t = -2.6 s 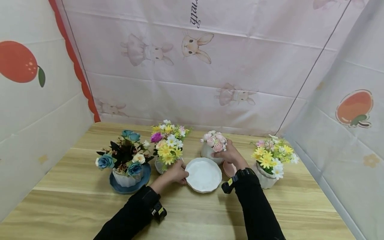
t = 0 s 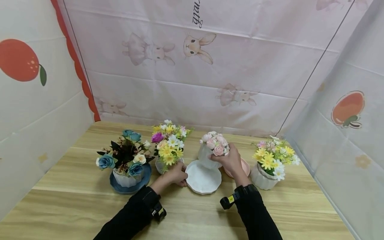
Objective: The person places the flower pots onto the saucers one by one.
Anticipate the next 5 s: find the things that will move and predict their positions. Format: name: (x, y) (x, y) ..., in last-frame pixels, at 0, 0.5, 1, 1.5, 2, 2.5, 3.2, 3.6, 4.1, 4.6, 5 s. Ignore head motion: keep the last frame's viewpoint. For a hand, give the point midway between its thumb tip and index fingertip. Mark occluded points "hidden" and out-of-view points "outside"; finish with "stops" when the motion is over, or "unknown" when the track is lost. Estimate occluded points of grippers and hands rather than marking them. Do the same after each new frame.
white scalloped saucer: (203, 177) (203, 178) (203, 179) (202, 180) (203, 180) (203, 179) (205, 169) (206, 165) stops
white pot of pink roses: (213, 150) (209, 155) (206, 165) (203, 170) (203, 170) (203, 169) (206, 159) (207, 155) stops
left hand: (183, 174) (184, 174) (184, 174) (183, 174) (184, 175) (183, 175) (188, 165) (190, 159) (191, 159) (192, 163) (195, 167)
right hand: (213, 150) (210, 155) (208, 163) (205, 167) (206, 169) (206, 169) (207, 159) (208, 154) (204, 155) (208, 153) (214, 161)

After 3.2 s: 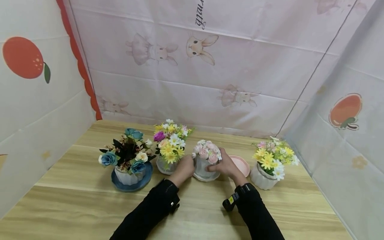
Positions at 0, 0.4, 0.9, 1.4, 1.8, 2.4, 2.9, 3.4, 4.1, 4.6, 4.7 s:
left hand: (189, 164) (191, 158) (192, 158) (193, 162) (195, 166) (193, 174) (198, 177) (208, 180) (218, 182) (223, 179) (225, 180)
right hand: (208, 158) (208, 154) (205, 154) (208, 153) (215, 161) (218, 175) (221, 173) (233, 175) (239, 178) (253, 188) (256, 188)

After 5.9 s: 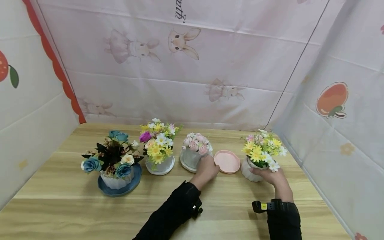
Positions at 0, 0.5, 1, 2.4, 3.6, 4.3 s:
pink saucer: (227, 161) (227, 162) (228, 162) (229, 166) (230, 172) (229, 173)

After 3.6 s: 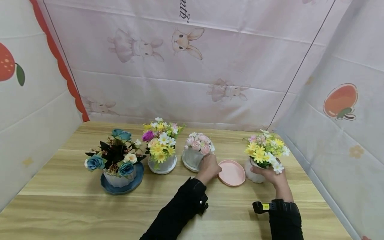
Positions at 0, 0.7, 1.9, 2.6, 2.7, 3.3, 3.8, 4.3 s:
white pot of yellow and white daisies: (263, 156) (262, 151) (238, 157) (237, 158) (237, 158) (238, 155) stops
right hand: (257, 160) (255, 154) (229, 159) (228, 159) (229, 159) (233, 157) (235, 161) (236, 165)

